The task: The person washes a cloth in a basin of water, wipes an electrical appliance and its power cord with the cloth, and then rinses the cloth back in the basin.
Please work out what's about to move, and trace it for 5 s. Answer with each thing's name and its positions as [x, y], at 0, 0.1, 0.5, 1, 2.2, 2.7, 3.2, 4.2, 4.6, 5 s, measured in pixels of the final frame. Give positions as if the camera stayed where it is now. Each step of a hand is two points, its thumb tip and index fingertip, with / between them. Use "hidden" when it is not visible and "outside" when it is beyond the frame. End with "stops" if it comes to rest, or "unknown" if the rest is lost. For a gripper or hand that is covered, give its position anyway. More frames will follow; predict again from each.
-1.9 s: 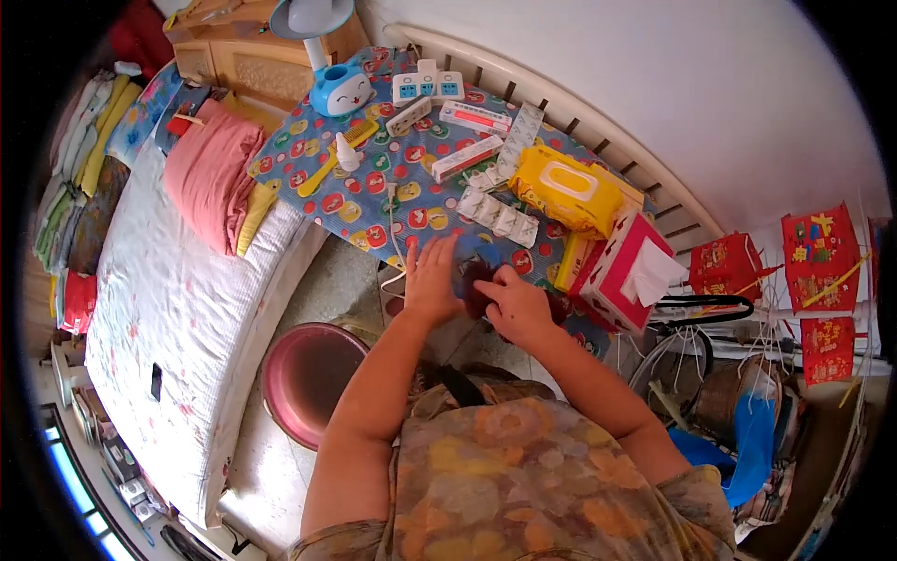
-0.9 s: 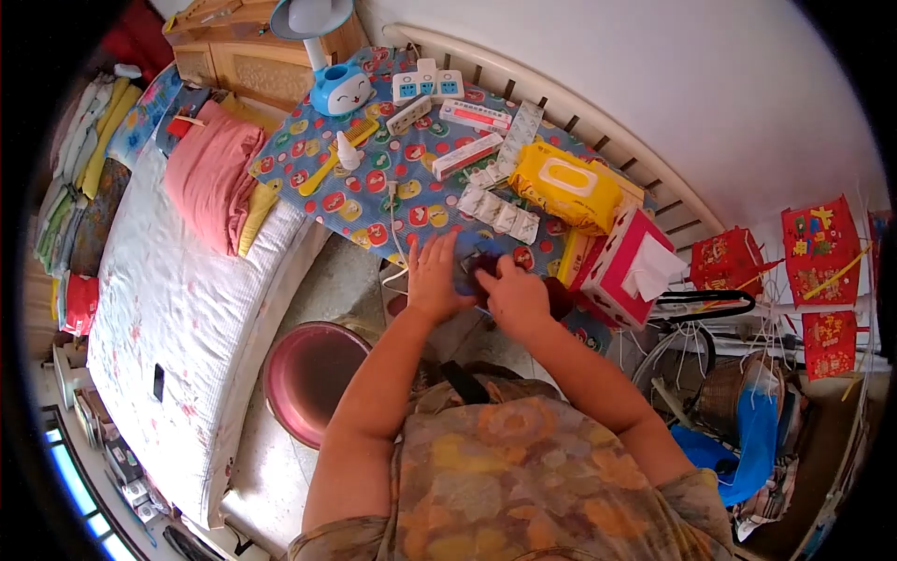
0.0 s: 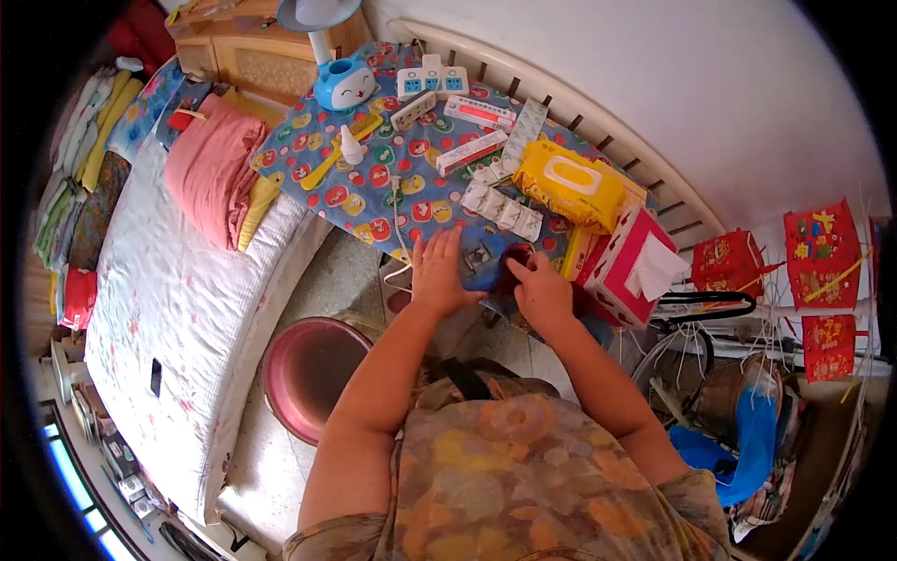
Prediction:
dark red cloth: [521, 272] [516, 279] [509, 283] [505, 246] [511, 246] [523, 253] [526, 257] [536, 270] [491, 255] [486, 252]
right hand: [518, 290]/[505, 265] [514, 297]/[501, 271] [511, 295]/[495, 272] [499, 258]/[483, 237] [495, 260]/[482, 244] [487, 269]/[470, 252] [491, 271]/[476, 255] [544, 254]/[527, 226] [490, 251]/[475, 234] [488, 247]/[472, 231]

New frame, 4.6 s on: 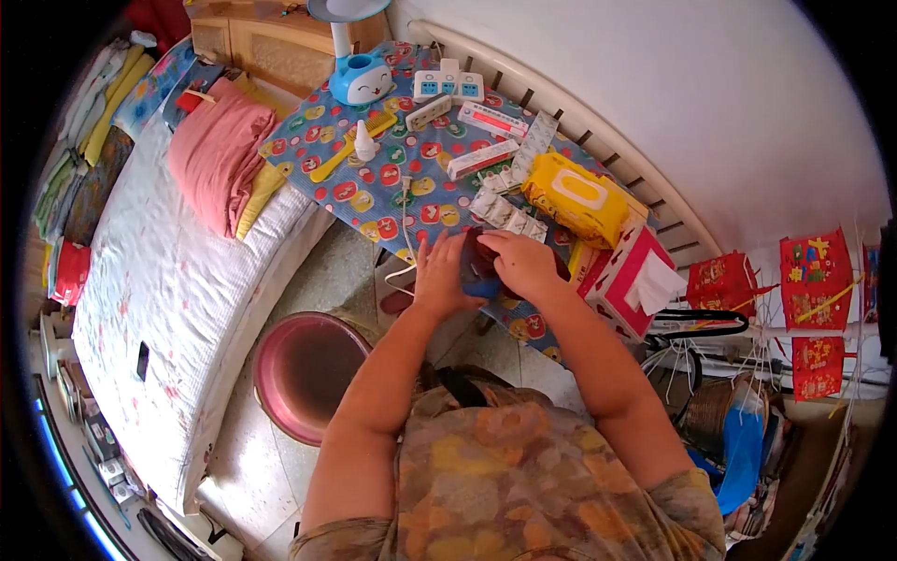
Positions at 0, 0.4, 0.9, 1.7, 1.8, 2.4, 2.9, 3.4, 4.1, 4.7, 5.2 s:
round blue electrical appliance with white cord: [479, 269] [480, 268] [478, 265] [483, 264] [483, 264] [484, 262] [483, 258] [485, 260] [488, 251] [472, 244] [467, 239]
dark red cloth: [499, 261] [493, 258] [495, 254] [539, 281] [544, 281] [527, 291] [503, 296] [524, 310] [542, 322] [535, 279] [495, 277]
right hand: [498, 258]/[484, 239] [496, 253]/[481, 236] [497, 251]/[486, 235] [552, 263]/[541, 236] [555, 265]/[545, 237] [536, 273]/[528, 251] [515, 286]/[504, 261] [542, 299]/[533, 274] [568, 295]/[542, 288] [537, 277]/[547, 245] [490, 274]/[489, 244]

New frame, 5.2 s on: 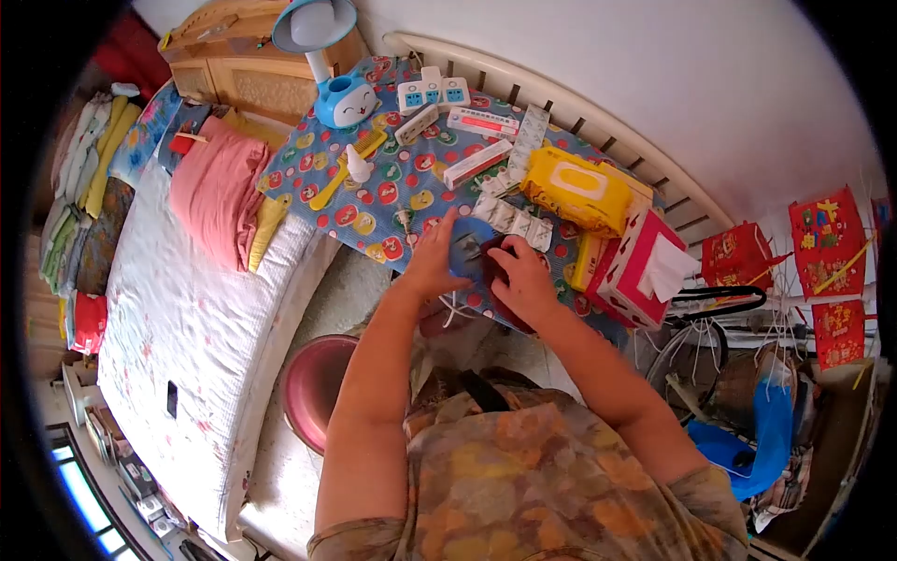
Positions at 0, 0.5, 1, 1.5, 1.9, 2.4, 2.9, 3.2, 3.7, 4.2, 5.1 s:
dark red cloth: [503, 283] [500, 289] [501, 305] [496, 307] [499, 303] [503, 297] [514, 258] [506, 268] [508, 281] [522, 310] [515, 324]
right hand: [498, 280]/[493, 251] [494, 286]/[489, 261] [491, 293]/[487, 264] [484, 296]/[475, 264] unknown

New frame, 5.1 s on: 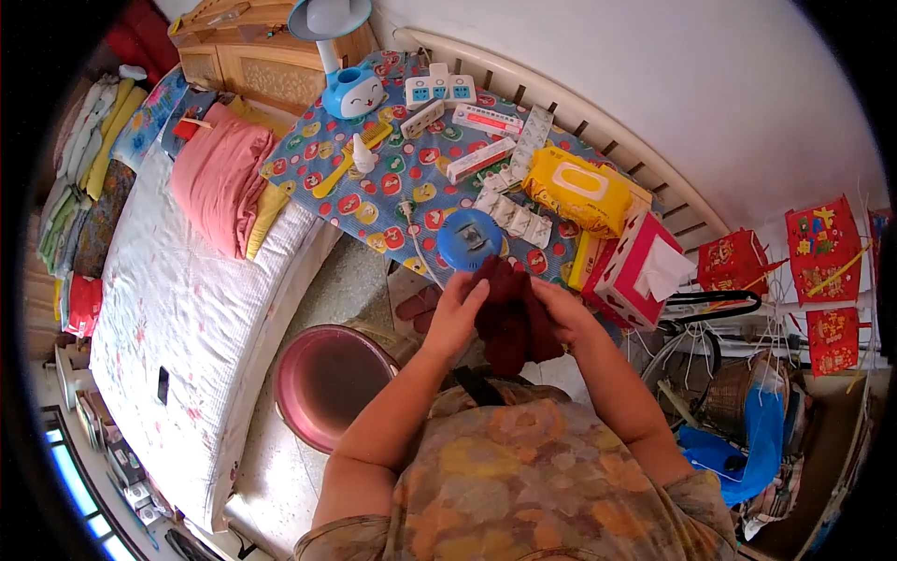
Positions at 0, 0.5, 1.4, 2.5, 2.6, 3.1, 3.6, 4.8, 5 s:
round blue electrical appliance with white cord: [469, 240] [469, 240] [469, 240] [469, 240] [469, 240] [468, 230] [461, 225] [450, 238] [449, 239]
dark red cloth: [513, 317] [498, 327] [568, 342] [569, 274] [561, 265] [508, 227] [498, 213] [512, 177] [511, 192]
left hand: [485, 283]/[487, 278] [463, 306]/[482, 300] [455, 288]/[457, 311] [468, 301]/[456, 306] [460, 293]/[449, 296] [495, 268]/[454, 209] [497, 268]/[454, 210] [495, 267]/[463, 216] [494, 267]/[462, 216]
right hand: [525, 281]/[507, 274] [522, 341]/[519, 301] [603, 329]/[575, 311] [591, 266]/[589, 246] [578, 249]/[577, 237] [505, 220]/[517, 193] [503, 221]/[493, 198] [485, 207]/[482, 207] [494, 218]/[491, 222]

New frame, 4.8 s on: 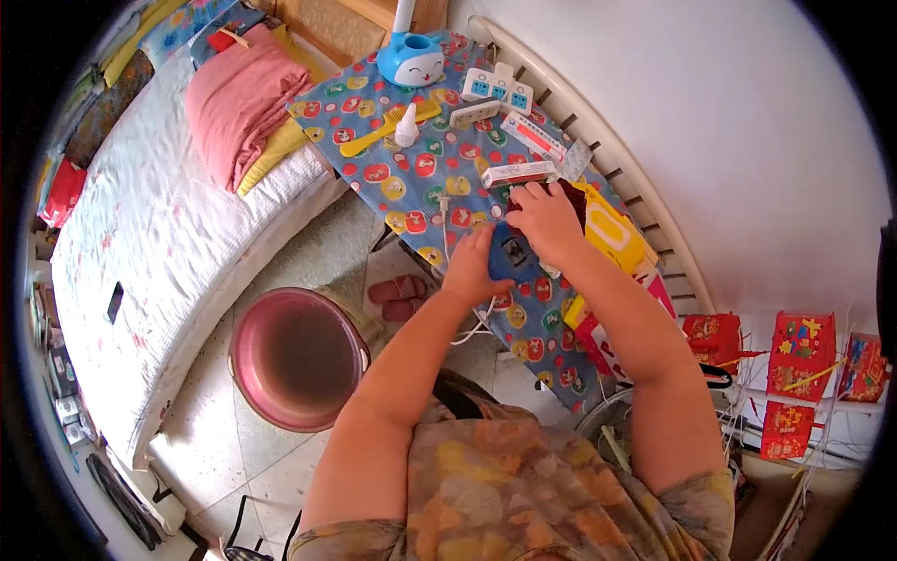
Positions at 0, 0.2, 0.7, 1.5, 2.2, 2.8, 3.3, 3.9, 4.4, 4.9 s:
round blue electrical appliance with white cord: [512, 252] [511, 253] [511, 254] [517, 254] [510, 259] [507, 254] [506, 253] [528, 257] [539, 259] [574, 272]
dark red cloth: [558, 205] [550, 218] [551, 212] [570, 203] [555, 222] [515, 261] [515, 259] [552, 251] [539, 298] [552, 341]
left hand: [507, 284]/[493, 225] [507, 284]/[492, 224] [508, 285]/[500, 223] [506, 282]/[501, 222] [507, 285]/[499, 224] [505, 283]/[497, 224] [507, 282]/[495, 224] [510, 284]/[497, 224] [511, 283]/[498, 224] [529, 291]/[530, 216]
right hand: [522, 224]/[518, 223] [526, 238]/[521, 240] [525, 242]/[520, 241] [523, 222]/[521, 221] [512, 239]/[509, 240] [515, 270]/[501, 262] [514, 266]/[502, 263] [555, 259]/[549, 240] [540, 298]/[538, 275] [547, 330]/[554, 305]

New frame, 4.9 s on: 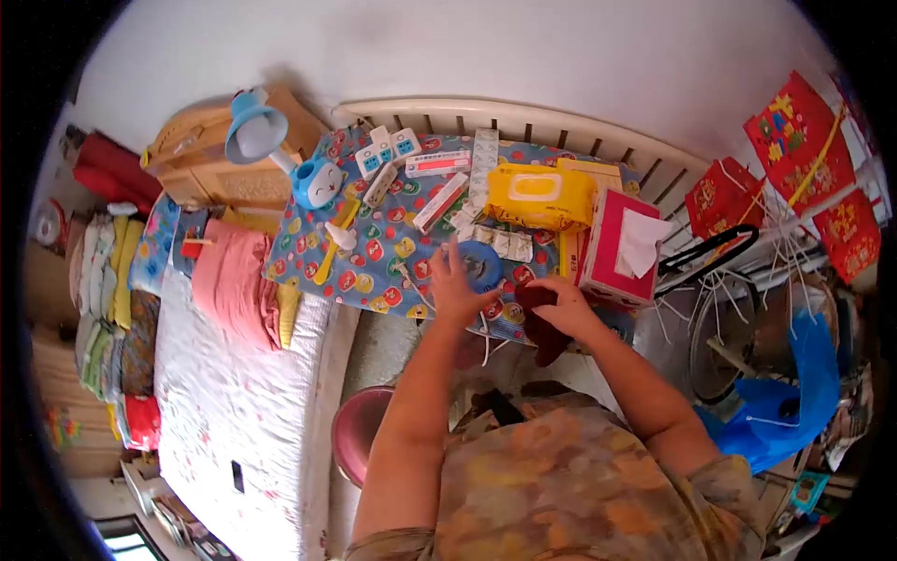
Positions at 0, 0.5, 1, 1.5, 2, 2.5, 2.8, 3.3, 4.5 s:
round blue electrical appliance with white cord: [478, 266] [474, 261] [461, 252] [504, 285] [480, 260] [511, 295] [515, 296] [503, 264] [489, 272]
dark red cloth: [544, 318] [541, 296] [509, 251] [542, 264] [511, 240] [537, 265] [546, 263] [551, 260] [547, 274]
left hand: [499, 291]/[452, 237] [487, 292]/[455, 224] [485, 289]/[445, 214] [513, 316]/[492, 221] [501, 293]/[454, 212] [513, 328]/[503, 228] [511, 345]/[507, 231] [481, 311]/[459, 274] [509, 307]/[458, 248]
right hand: [532, 313]/[526, 288] [543, 282]/[543, 260] [502, 294]/[497, 261] [532, 229]/[509, 218] [507, 264]/[503, 239] [522, 243]/[505, 229] [526, 255]/[504, 231] [545, 247]/[546, 221] [540, 288]/[540, 263]

